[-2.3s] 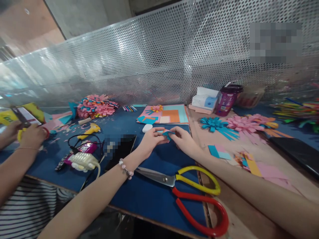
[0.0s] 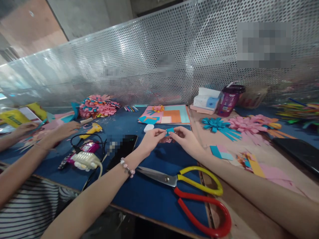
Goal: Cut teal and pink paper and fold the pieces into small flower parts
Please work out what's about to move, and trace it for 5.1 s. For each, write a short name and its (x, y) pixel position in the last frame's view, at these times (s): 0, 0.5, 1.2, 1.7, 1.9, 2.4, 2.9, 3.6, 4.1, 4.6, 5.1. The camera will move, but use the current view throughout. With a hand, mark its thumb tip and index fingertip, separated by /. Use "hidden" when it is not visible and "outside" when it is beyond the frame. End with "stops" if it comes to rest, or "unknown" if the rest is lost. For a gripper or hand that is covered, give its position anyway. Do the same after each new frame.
right hand: (171, 133)/(172, 133) (174, 133)/(174, 133) (174, 134)/(173, 134) (172, 137)/(170, 135) (172, 136)/(170, 135) (172, 138)/(167, 136) (172, 139)/(165, 136) (172, 133)/(170, 134) (172, 134)/(171, 136) (171, 134)/(170, 135) (171, 134)/(169, 132)

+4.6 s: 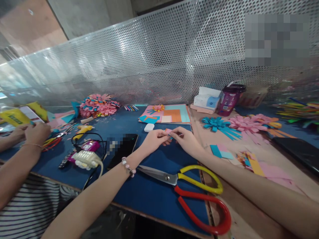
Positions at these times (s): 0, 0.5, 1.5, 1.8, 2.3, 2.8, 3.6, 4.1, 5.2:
left hand: (172, 137)/(171, 137) (169, 133)/(169, 134) (168, 132)/(169, 133) (166, 131)/(167, 132) (167, 131)/(168, 134) (165, 129)/(166, 134) (165, 129)/(165, 132) (167, 131)/(168, 131) (170, 135)/(172, 137)

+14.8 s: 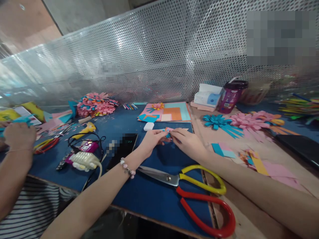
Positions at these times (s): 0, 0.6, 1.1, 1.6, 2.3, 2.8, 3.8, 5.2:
right hand: (174, 137)/(170, 134) (174, 133)/(172, 134) (173, 133)/(172, 135) (174, 133)/(172, 135) (173, 132)/(174, 137) stops

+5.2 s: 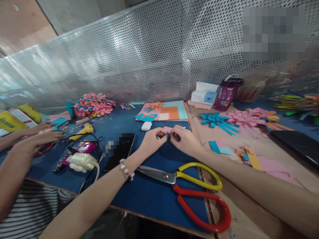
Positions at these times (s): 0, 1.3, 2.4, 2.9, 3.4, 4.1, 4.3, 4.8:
left hand: (168, 136)/(168, 137) (169, 133)/(169, 132) (169, 134)/(168, 133) (168, 134)/(168, 134) (167, 131)/(166, 131) stops
right hand: (173, 136)/(171, 137) (170, 131)/(171, 135) (172, 129)/(172, 134) (171, 130)/(170, 134) (170, 132)/(168, 132) stops

